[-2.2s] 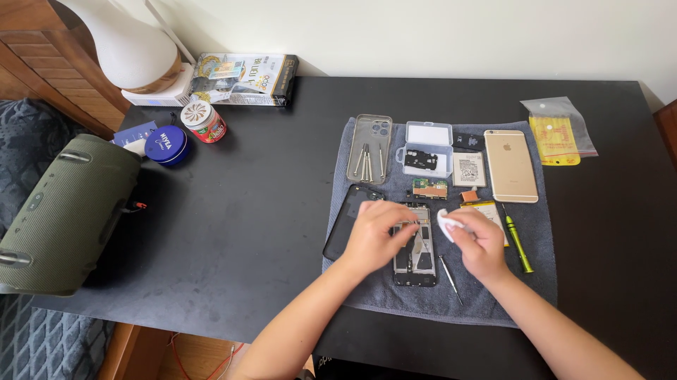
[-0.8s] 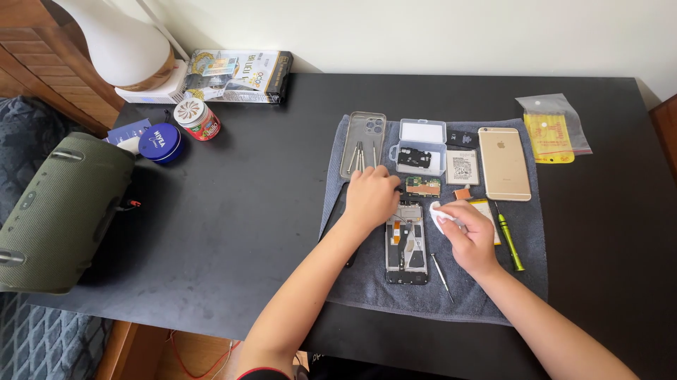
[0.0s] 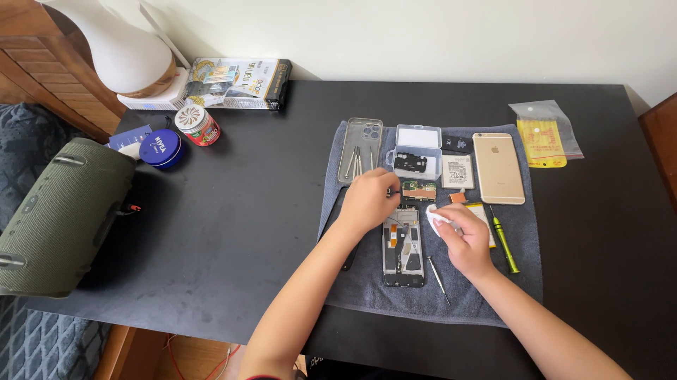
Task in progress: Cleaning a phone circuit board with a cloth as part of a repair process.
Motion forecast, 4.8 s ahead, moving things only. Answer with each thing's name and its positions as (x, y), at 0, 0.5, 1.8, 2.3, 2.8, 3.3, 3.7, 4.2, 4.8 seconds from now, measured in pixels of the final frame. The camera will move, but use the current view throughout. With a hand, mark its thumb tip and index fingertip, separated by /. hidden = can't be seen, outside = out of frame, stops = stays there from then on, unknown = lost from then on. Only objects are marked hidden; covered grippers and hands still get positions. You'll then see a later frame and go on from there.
white cleaning cloth pad: (435, 217) (428, 221) (426, 229) stops
small black camera module: (390, 192) (403, 223) (413, 226) (412, 224) hidden hidden hidden hidden hidden
left hand: (394, 195)/(396, 192) (401, 231)/(399, 224) (413, 231)/(414, 224) (412, 225)/(415, 219) (410, 228)/(412, 224) stops
right hand: (436, 219)/(430, 214) (432, 225)/(424, 220) (428, 230)/(420, 227) stops

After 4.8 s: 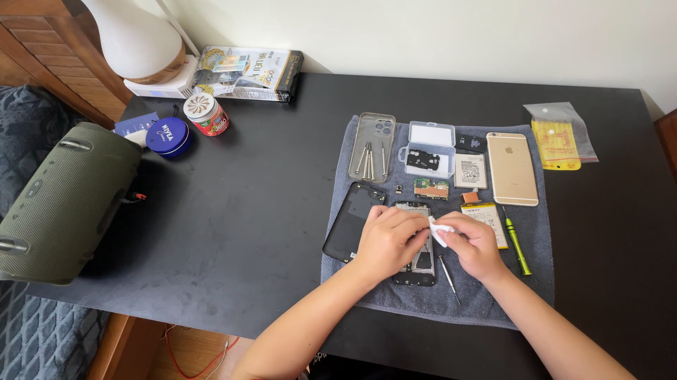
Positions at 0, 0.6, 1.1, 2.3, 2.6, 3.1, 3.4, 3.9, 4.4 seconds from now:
left hand: (425, 225)/(427, 227) (425, 225)/(427, 227) (430, 230)/(429, 229) (428, 232)/(427, 218) (428, 235)/(428, 214) (428, 239)/(428, 206) (428, 237)/(425, 199) (424, 230)/(424, 197) (394, 201)/(399, 197)
right hand: (441, 230)/(432, 229) (440, 229)/(432, 229) (433, 230)/(429, 233) (448, 225)/(444, 225) (440, 234)/(431, 231) (441, 234)/(432, 233) (443, 237)/(432, 236) (445, 234)/(433, 232) (452, 224)/(450, 222)

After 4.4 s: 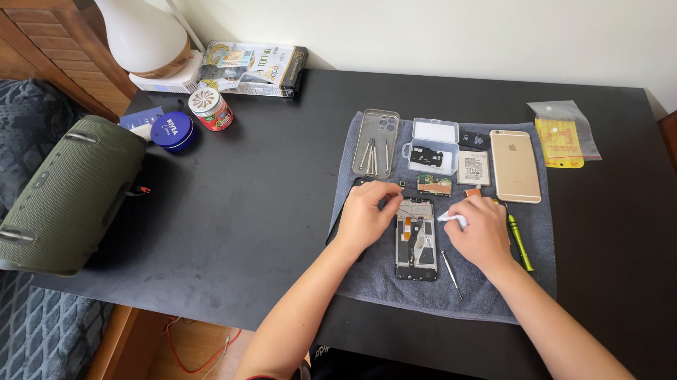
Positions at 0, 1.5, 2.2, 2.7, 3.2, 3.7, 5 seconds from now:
green circuit board with copper shield: (434, 185) (434, 185) (434, 185) (438, 187) (443, 183) (434, 210) (420, 210)
left hand: (398, 196)/(402, 192) (403, 185)/(410, 185) (407, 183)/(411, 182) (419, 190)/(425, 176) (422, 188)/(433, 168) (411, 216)/(431, 188) (428, 227)/(424, 194)
right hand: (455, 219)/(453, 218) (457, 215)/(454, 208) (457, 214)/(454, 206) (457, 213)/(455, 206) (458, 210)/(461, 194) (437, 223)/(446, 198) (451, 228)/(460, 215)

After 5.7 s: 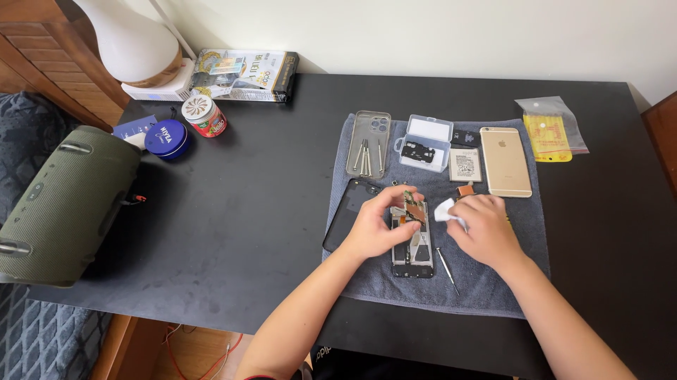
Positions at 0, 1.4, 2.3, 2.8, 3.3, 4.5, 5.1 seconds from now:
white cleaning cloth pad: (446, 212) (439, 229) (435, 234) (434, 234) (440, 227) (431, 232) (432, 232)
green circuit board with copper shield: (415, 209) (430, 225) (429, 224) (429, 224) (428, 227) stops
left hand: (421, 225)/(416, 190) (429, 238)/(436, 208) (423, 234)/(436, 208) (425, 235)/(436, 209) (429, 238)/(439, 208) (422, 231)/(432, 207) (424, 232)/(433, 209)
right hand: (450, 220)/(450, 218) (447, 235)/(437, 231) (443, 239)/(434, 236) (442, 239)/(433, 235) (448, 235)/(437, 229) (441, 239)/(426, 233) (440, 238)/(428, 233)

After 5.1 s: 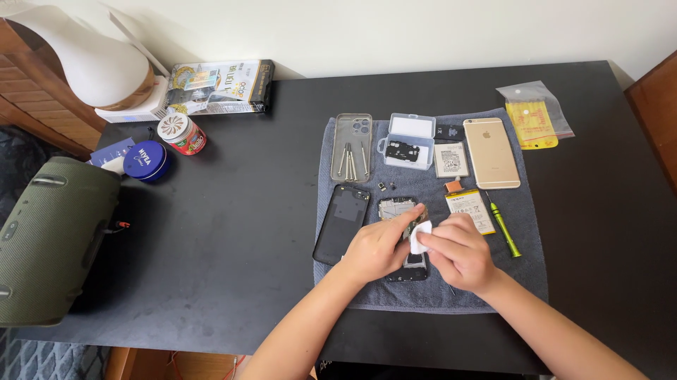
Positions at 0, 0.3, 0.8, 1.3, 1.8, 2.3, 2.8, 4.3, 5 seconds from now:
white cleaning cloth pad: (420, 236) (426, 224) (425, 224) (424, 227) (425, 229) (426, 231) (422, 228) (418, 222) (420, 228)
left hand: (413, 236)/(419, 213) (411, 236)/(417, 212) (412, 233)/(418, 210) (410, 234)/(418, 210) (413, 236)/(419, 208) (415, 235)/(419, 208) (410, 232)/(416, 206) (405, 231)/(414, 198) (407, 239)/(416, 204)
right hand: (429, 242)/(416, 238) (437, 232)/(421, 227) (434, 231)/(423, 226) (432, 234)/(422, 228) (432, 237)/(422, 231) (433, 237)/(424, 231) (431, 236)/(421, 230) (428, 231)/(417, 225) (427, 237)/(417, 231)

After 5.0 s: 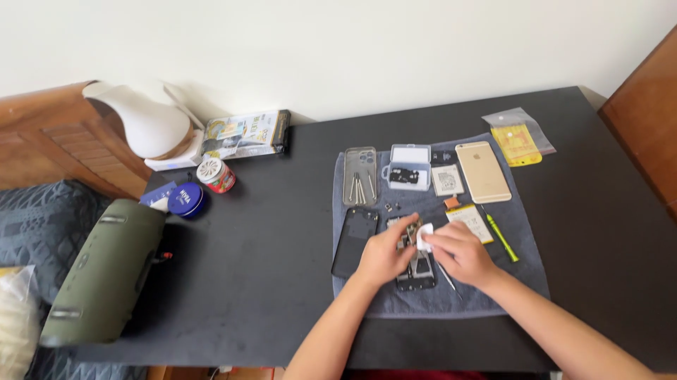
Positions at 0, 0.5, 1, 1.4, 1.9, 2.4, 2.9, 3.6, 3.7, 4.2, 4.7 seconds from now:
white cleaning cloth pad: (424, 236) (423, 235) (417, 229) (411, 226) (410, 233) (411, 246) (411, 246) (415, 253) stops
green circuit board with copper shield: (410, 235) (410, 237) (407, 227) (400, 230) (399, 237) (400, 247) (398, 246) (404, 255) stops
left hand: (414, 248)/(417, 215) (412, 247)/(417, 216) (412, 239)/(410, 212) (408, 240)/(403, 215) (408, 249)/(400, 223) (408, 255)/(403, 230) (409, 255)/(401, 229) (414, 266)/(409, 239) (414, 269)/(411, 241) (405, 264)/(406, 241) (408, 265)/(408, 238)
right hand: (431, 245)/(421, 239) (431, 243)/(421, 238) (421, 236)/(417, 236) (418, 235)/(409, 230) (417, 240)/(407, 237) (419, 253)/(408, 251) (417, 254)/(407, 251) (422, 261)/(413, 257) stops

